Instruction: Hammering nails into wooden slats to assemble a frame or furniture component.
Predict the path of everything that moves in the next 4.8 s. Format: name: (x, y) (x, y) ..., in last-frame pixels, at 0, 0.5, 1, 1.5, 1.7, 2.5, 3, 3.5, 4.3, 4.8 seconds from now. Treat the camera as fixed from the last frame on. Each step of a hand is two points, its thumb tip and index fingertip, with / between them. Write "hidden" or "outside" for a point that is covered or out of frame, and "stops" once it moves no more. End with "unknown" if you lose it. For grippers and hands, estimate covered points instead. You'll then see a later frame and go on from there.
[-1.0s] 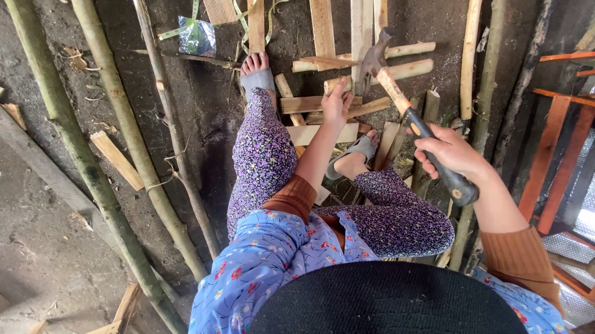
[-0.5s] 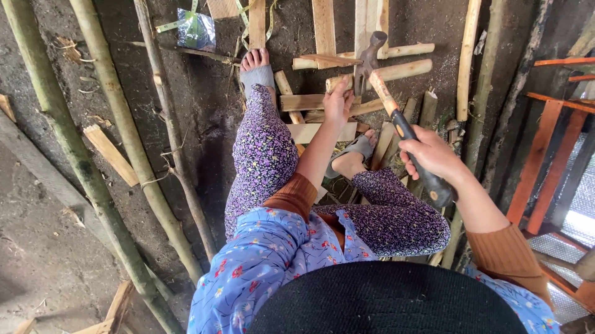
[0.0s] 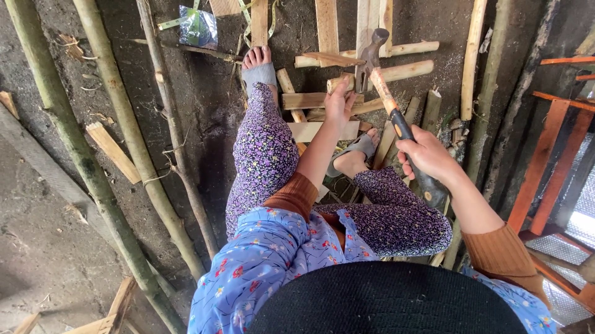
claw hammer with black grip: (400, 122) (396, 122) (415, 131) (422, 129) (427, 127) (418, 123) (423, 117) (411, 116) (421, 105) (427, 105)
wooden frame of pale slats and round crosspieces: (375, 72) (374, 73) (372, 74) (381, 65) (382, 61) (370, 64) (368, 60) (371, 61) (377, 67) (381, 67)
left hand: (348, 76)/(339, 81) (348, 77)/(339, 82) (348, 77)/(338, 80) (343, 62)/(341, 74) (341, 57)/(336, 69) (326, 60)/(323, 71) (336, 54)/(324, 60) (335, 56)/(328, 65) (342, 64)/(339, 70) (345, 65)/(343, 72)
right hand: (397, 142)/(398, 146) (395, 145)/(393, 144) (412, 151)/(409, 149) (424, 155)/(417, 149) (429, 153)/(420, 146) (417, 145)/(411, 141) (420, 139)/(409, 131) (409, 137)/(405, 136) (424, 125)/(413, 121) (429, 122)/(414, 119)

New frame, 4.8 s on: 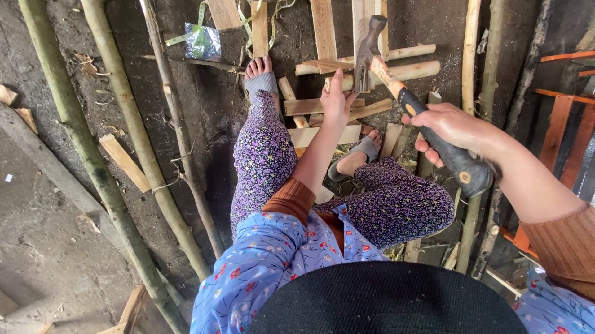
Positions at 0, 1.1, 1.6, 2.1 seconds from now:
claw hammer with black grip: (414, 106) (411, 109) (405, 116) (410, 118)
right hand: (416, 121)/(403, 120) (410, 128)/(412, 128) (402, 134)/(405, 137) (407, 137)/(407, 137)

